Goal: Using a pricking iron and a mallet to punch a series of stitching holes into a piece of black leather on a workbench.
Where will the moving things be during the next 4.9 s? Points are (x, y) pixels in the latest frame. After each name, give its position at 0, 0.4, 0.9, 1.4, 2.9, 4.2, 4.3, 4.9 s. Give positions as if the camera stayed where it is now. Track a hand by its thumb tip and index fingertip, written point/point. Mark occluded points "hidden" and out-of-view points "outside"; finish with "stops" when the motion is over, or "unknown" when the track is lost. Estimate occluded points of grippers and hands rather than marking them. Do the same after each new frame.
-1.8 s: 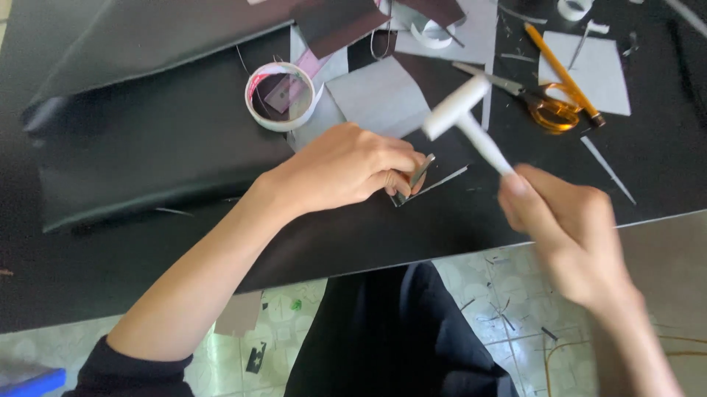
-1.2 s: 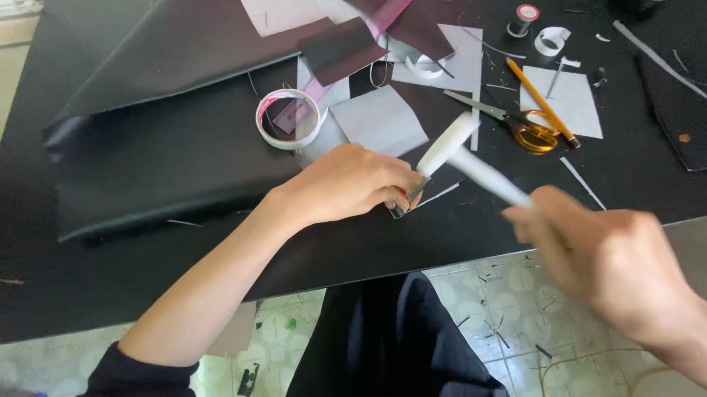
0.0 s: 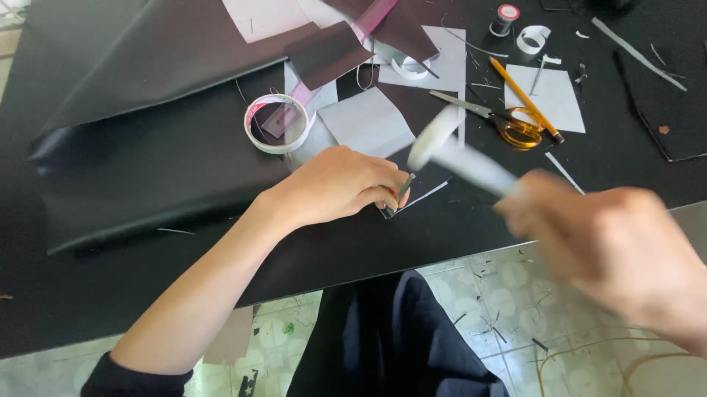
white mallet: (486, 174) (601, 114) (596, 105) (488, 181) (454, 142) (459, 129) stops
steel pricking iron: (400, 194) (402, 192) (401, 194) (400, 195) (355, 116) (325, 80) (320, 84) (339, 95)
left hand: (391, 197)/(395, 209) (391, 195)/(389, 210) (392, 198)/(390, 211) (390, 196)/(389, 207) (359, 135)/(358, 138) (321, 101)/(312, 104) (320, 101)/(307, 105) (335, 106)/(319, 113)
right hand: (525, 218)/(526, 230) (583, 170)/(561, 204) (580, 179)/(563, 178) (525, 230)/(502, 232) (450, 166)/(441, 193) (464, 231)/(448, 230) unknown

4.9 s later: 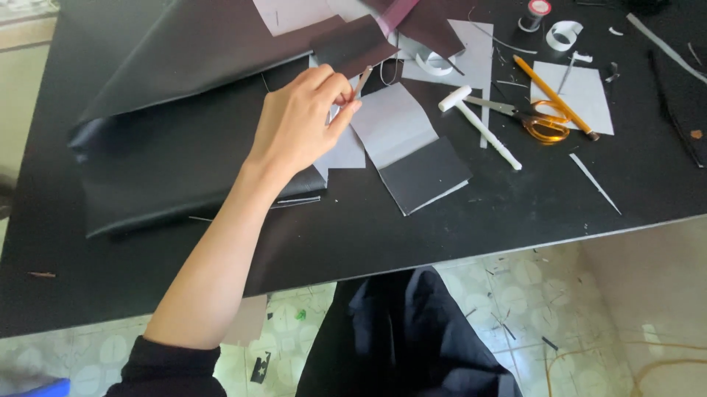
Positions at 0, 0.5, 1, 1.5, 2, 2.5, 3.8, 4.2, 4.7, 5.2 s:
steel pricking iron: (358, 90) (370, 102) (383, 138) (389, 135) (391, 135) (384, 131) (408, 169) (371, 94) (373, 95) (382, 103)
left hand: (353, 101)/(337, 108) (368, 112)/(353, 115) (384, 150)/(377, 146) (387, 149)/(377, 144) (388, 148)/(378, 143) (386, 138)/(375, 139) (411, 186)/(413, 183) (384, 112)/(384, 114) (384, 110)/(384, 114) (393, 117)/(389, 123)

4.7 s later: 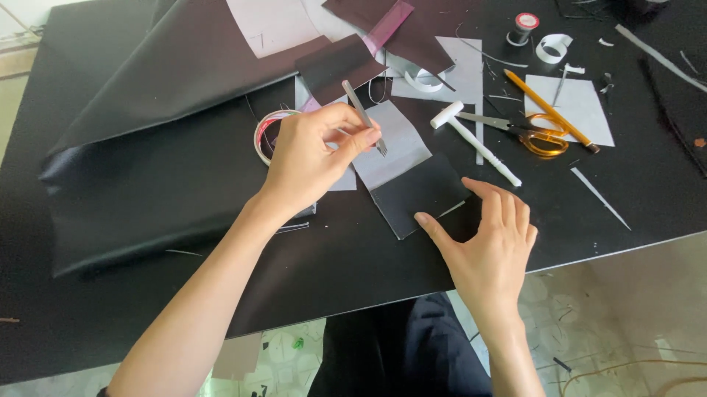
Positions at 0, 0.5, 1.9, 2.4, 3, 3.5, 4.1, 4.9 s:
steel pricking iron: (365, 117) (375, 125) (343, 98) (344, 101) (344, 103) (350, 108) (366, 120) (362, 123)
small black leather rectangle: (420, 196) (418, 188) (416, 173) (418, 175) (416, 176) (408, 179) (423, 164) (415, 193)
left hand: (377, 132)/(378, 135) (387, 139)/(384, 145) (363, 114)/(365, 111) (364, 117)/(364, 117) (365, 120)/(364, 119) (373, 127)/(371, 128) (383, 136)/(382, 141) (374, 138)/(372, 143)
right hand: (422, 214)/(464, 184) (458, 189)/(458, 178) (459, 159)/(446, 155) (457, 159)/(444, 156) (457, 161)/(447, 158) (450, 166)/(445, 162) (468, 172)/(463, 168) (460, 204)/(462, 197)

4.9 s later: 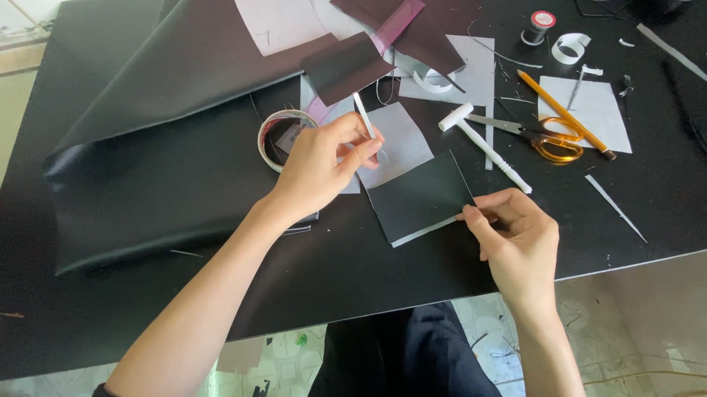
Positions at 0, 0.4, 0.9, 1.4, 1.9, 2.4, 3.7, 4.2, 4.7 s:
steel pricking iron: (368, 126) (368, 124) (386, 145) (388, 148) (391, 157) (385, 146) (376, 140) (378, 141) (392, 166)
left hand: (379, 141)/(378, 146) (384, 143)/(379, 146) (396, 162)/(398, 160) (399, 165)/(395, 166) (398, 173)/(385, 176) (394, 162)/(387, 166) (387, 160)/(388, 159) (388, 159)/(388, 160) (398, 186)/(394, 187)
right hand: (468, 210)/(469, 203) (465, 210)/(468, 203) (466, 213)/(467, 206) (466, 214)/(467, 207) (443, 229)/(453, 205) (417, 255)/(404, 234) (416, 254)/(406, 243) (415, 244)/(405, 241) (416, 244)/(405, 240)

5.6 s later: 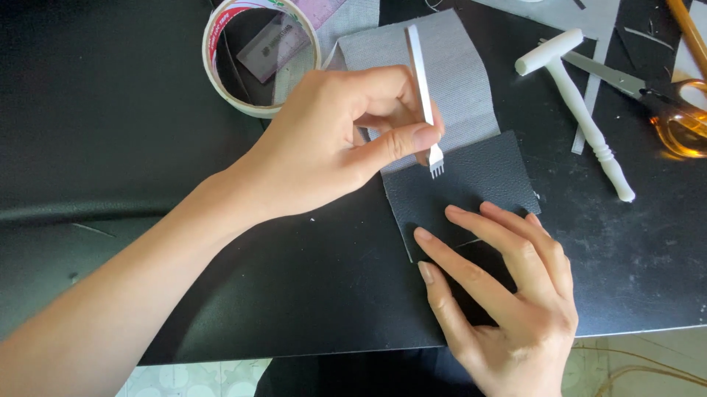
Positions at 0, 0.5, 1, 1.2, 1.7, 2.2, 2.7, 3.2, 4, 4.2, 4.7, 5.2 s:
steel pricking iron: (425, 100) (420, 96) (421, 97) (421, 96) (432, 99) (432, 113) (435, 115) (445, 172) (442, 179) (442, 179) (441, 175) (430, 107)
left hand: (438, 135)/(441, 132) (436, 129)/(431, 138) (436, 130)/(432, 135) (438, 129)/(429, 138) (442, 149)/(440, 144) (439, 150)/(424, 156) (446, 154)/(428, 160) (445, 204)/(431, 211) (439, 212)/(416, 210) (439, 215)/(419, 209) (442, 211)/(430, 209) (442, 131)/(451, 143)
right hand: (432, 256)/(423, 238) (430, 250)/(422, 237) (429, 250)/(425, 237) (429, 250)/(426, 237) (431, 251)/(426, 236) (517, 251)/(515, 237) (525, 227)/(526, 201) (507, 234)/(501, 210) (506, 227)/(479, 168) (521, 229)/(482, 167) (527, 237)/(480, 172) (524, 236)/(475, 166)

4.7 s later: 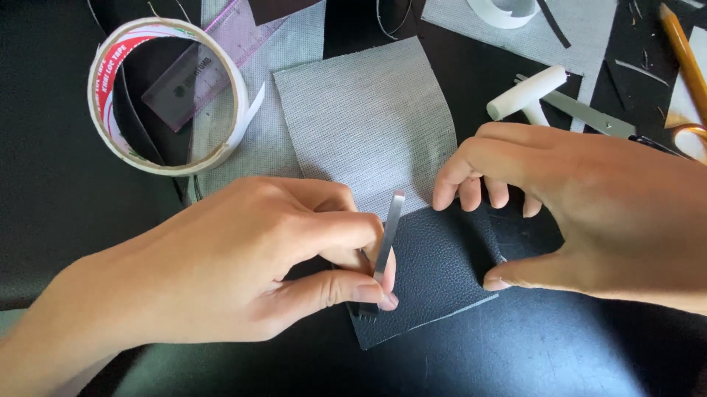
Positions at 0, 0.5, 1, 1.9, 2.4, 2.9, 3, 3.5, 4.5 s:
steel pricking iron: (383, 255) (355, 195) (318, 138) (386, 283) (390, 287) (390, 283) (393, 283) (396, 325) (376, 312)
left hand: (380, 307)/(370, 295) (366, 236)/(384, 237) (338, 181)/(364, 176) (383, 337)/(387, 327) (381, 339)/(383, 331) (382, 334)/(376, 329) (382, 332)/(373, 328) (381, 338)/(390, 330) (369, 324)/(351, 331)
right hand: (493, 293)/(444, 215) (491, 291)/(438, 211) (493, 288)/(438, 213) (496, 286)/(438, 198) (495, 285)/(442, 195) stops

